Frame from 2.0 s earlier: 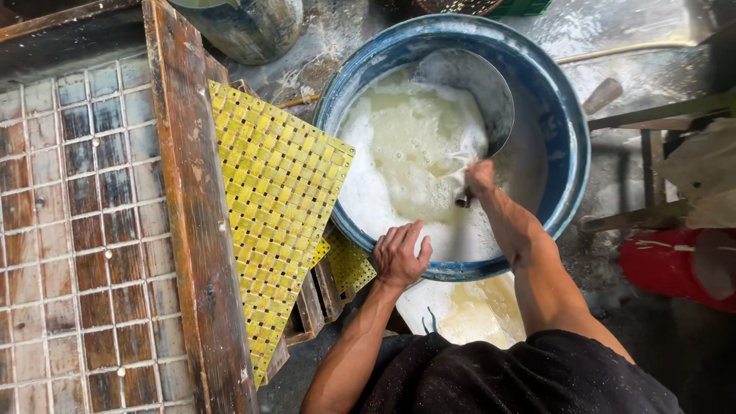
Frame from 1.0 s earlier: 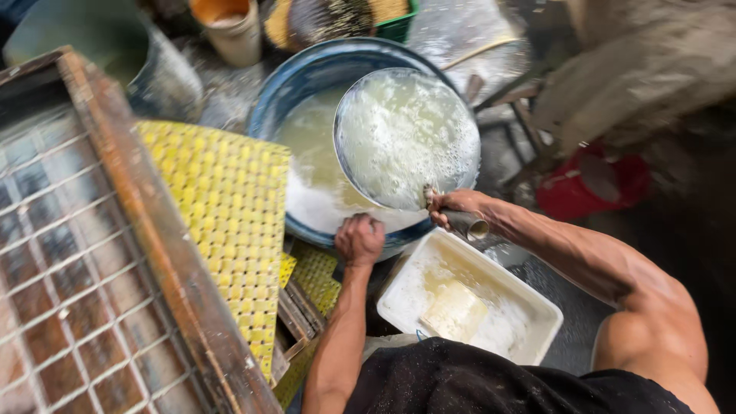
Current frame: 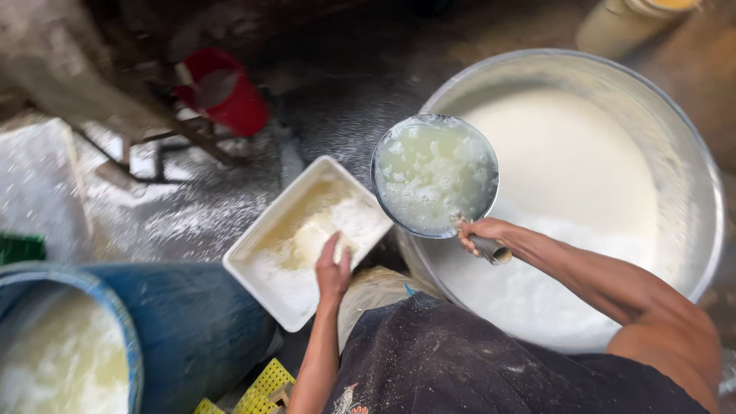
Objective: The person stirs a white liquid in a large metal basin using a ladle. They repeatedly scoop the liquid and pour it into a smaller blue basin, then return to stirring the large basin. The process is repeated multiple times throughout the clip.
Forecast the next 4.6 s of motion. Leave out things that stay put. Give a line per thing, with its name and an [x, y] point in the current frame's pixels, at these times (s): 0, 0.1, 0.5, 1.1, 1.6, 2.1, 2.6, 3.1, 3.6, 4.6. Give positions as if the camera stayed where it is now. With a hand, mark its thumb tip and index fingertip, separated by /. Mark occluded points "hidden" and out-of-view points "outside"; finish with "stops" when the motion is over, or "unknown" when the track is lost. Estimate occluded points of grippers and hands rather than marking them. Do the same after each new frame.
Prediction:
large metal wok-shaped ladle: [437, 178] [454, 172] [531, 174] [614, 189] [413, 126] [42, 312] [33, 340] [52, 394] [75, 314] [445, 192]
left hand: [348, 249]/[337, 233] [384, 245]/[373, 225] [422, 255]/[409, 229] [346, 246]/[321, 229] [138, 373]/[100, 396] [123, 398]/[107, 410] outside outside outside [356, 250]/[345, 235]
right hand: [463, 234]/[464, 238] [471, 225]/[472, 231] [507, 218]/[511, 223] [554, 219]/[553, 224] [412, 178]/[416, 183] [148, 312]/[159, 311] [94, 336]/[104, 318] [110, 391]/[114, 394] [162, 305]/[163, 308] [479, 242]/[479, 248]

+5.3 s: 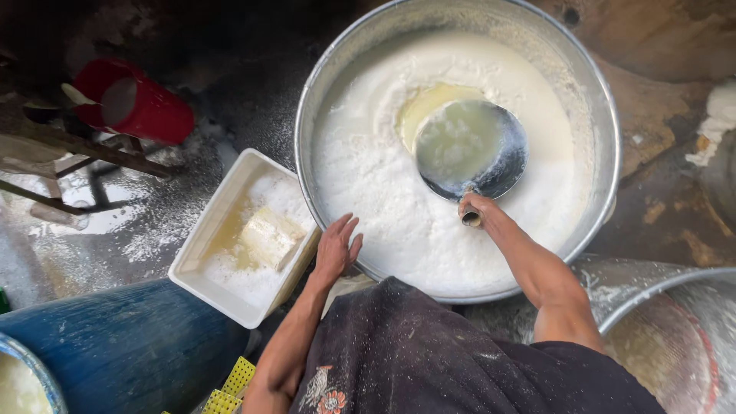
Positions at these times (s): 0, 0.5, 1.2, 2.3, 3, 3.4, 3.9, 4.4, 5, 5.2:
large metal wok-shaped ladle: [470, 153] [574, 179] [460, 94] [471, 143] [516, 179] [453, 122] [387, 109] [448, 149] [530, 190] [525, 192]
right hand: [460, 198]/[459, 201] [568, 237]/[594, 233] [469, 132]/[471, 133] [487, 167]/[504, 137] [520, 227]/[528, 220] [463, 168]/[466, 166] [409, 128]/[423, 103] [463, 168]/[474, 138] [544, 225]/[559, 209] [530, 238]/[542, 228]

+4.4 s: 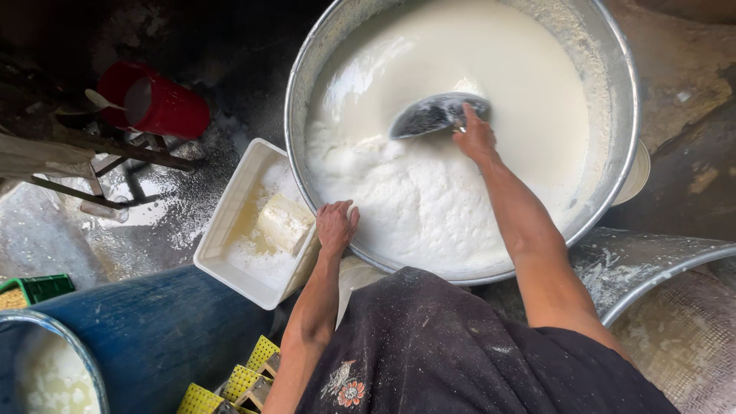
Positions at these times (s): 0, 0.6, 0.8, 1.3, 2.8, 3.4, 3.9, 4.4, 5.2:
large metal wok-shaped ladle: [440, 116] [529, 152] [524, 155] [468, 93] [512, 139] [498, 143] [426, 76] [394, 109] [517, 151]
left hand: [356, 209]/[350, 202] [361, 207]/[357, 200] [360, 208]/[356, 201] [360, 210]/[355, 203] [365, 213]/[360, 205] [364, 213]/[359, 206] [363, 218]/[357, 211] [364, 221]/[358, 214] [373, 217]/[367, 210]
right hand: [457, 136]/[467, 102] [546, 189]/[563, 171] [532, 204]/[546, 193] [477, 145]/[477, 143] [537, 165]/[552, 142] [507, 191]/[507, 189] [446, 120]/[450, 117] [417, 117]/[420, 84] [540, 175]/[552, 154]

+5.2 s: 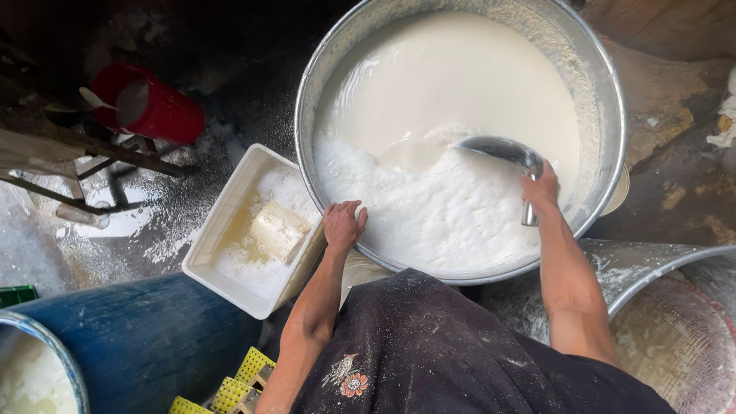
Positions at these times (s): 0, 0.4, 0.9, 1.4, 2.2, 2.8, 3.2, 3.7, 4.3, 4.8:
large metal wok-shaped ladle: [501, 154] [501, 174] [464, 110] [396, 72] [424, 157] [459, 141] [296, 102] outside outside outside
left hand: [365, 210]/[359, 203] [363, 209]/[357, 202] [360, 210]/[355, 204] [362, 209]/[355, 204] [368, 207]/[359, 198] [105, 349]/[92, 351] outside outside outside outside
right hand: [523, 177]/[533, 158] [511, 216]/[522, 209] [467, 156]/[471, 158] [419, 97]/[423, 86] [438, 163]/[443, 151] [469, 143]/[475, 134] [325, 162]/[325, 157] [88, 362]/[97, 359] [22, 371]/[23, 358] outside

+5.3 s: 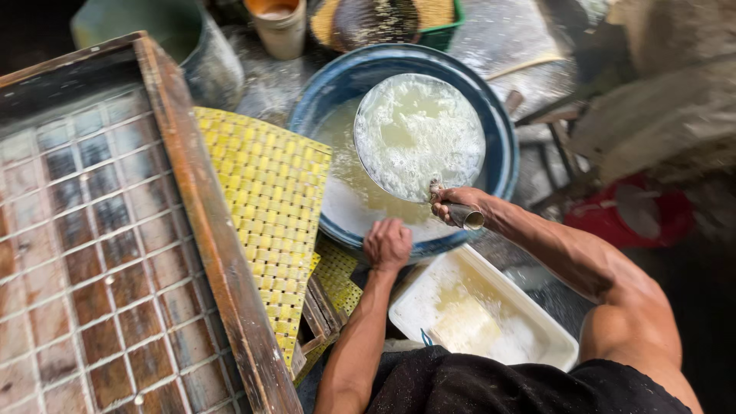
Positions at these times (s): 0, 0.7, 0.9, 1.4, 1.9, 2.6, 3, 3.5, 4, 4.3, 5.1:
large metal wok-shaped ladle: [420, 141] [621, 381] outside outside outside outside outside [479, 173] [404, 90] [388, 129] [383, 122]
left hand: [400, 224]/[400, 224] [403, 222]/[400, 223] [436, 247]/[434, 232] outside outside outside [411, 237]/[407, 221] [366, 199]/[355, 195] [364, 186]/[354, 177] [355, 176]/[348, 168] [358, 180]/[352, 184]
right hand: [436, 198]/[437, 199] outside outside outside outside outside outside [461, 258]/[463, 265] [432, 128]/[449, 126] [392, 166]/[393, 169] [399, 178]/[398, 181]

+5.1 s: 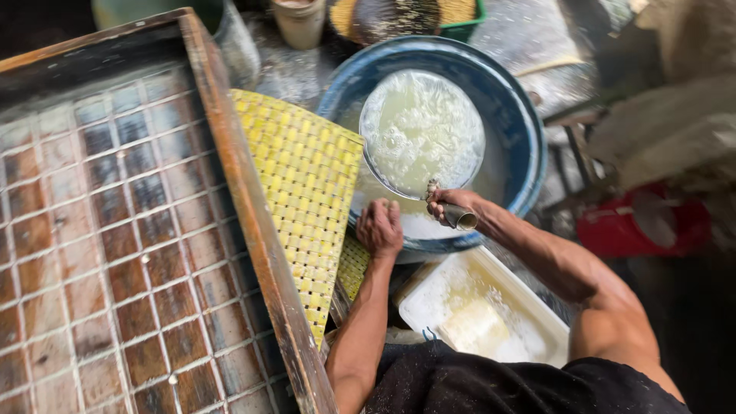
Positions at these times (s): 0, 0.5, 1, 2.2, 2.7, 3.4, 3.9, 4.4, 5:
large metal wok-shaped ladle: [422, 138] [577, 283] outside outside outside outside outside outside outside
right hand: [432, 197]/[432, 202] [561, 357]/[555, 367] outside outside outside outside outside outside outside

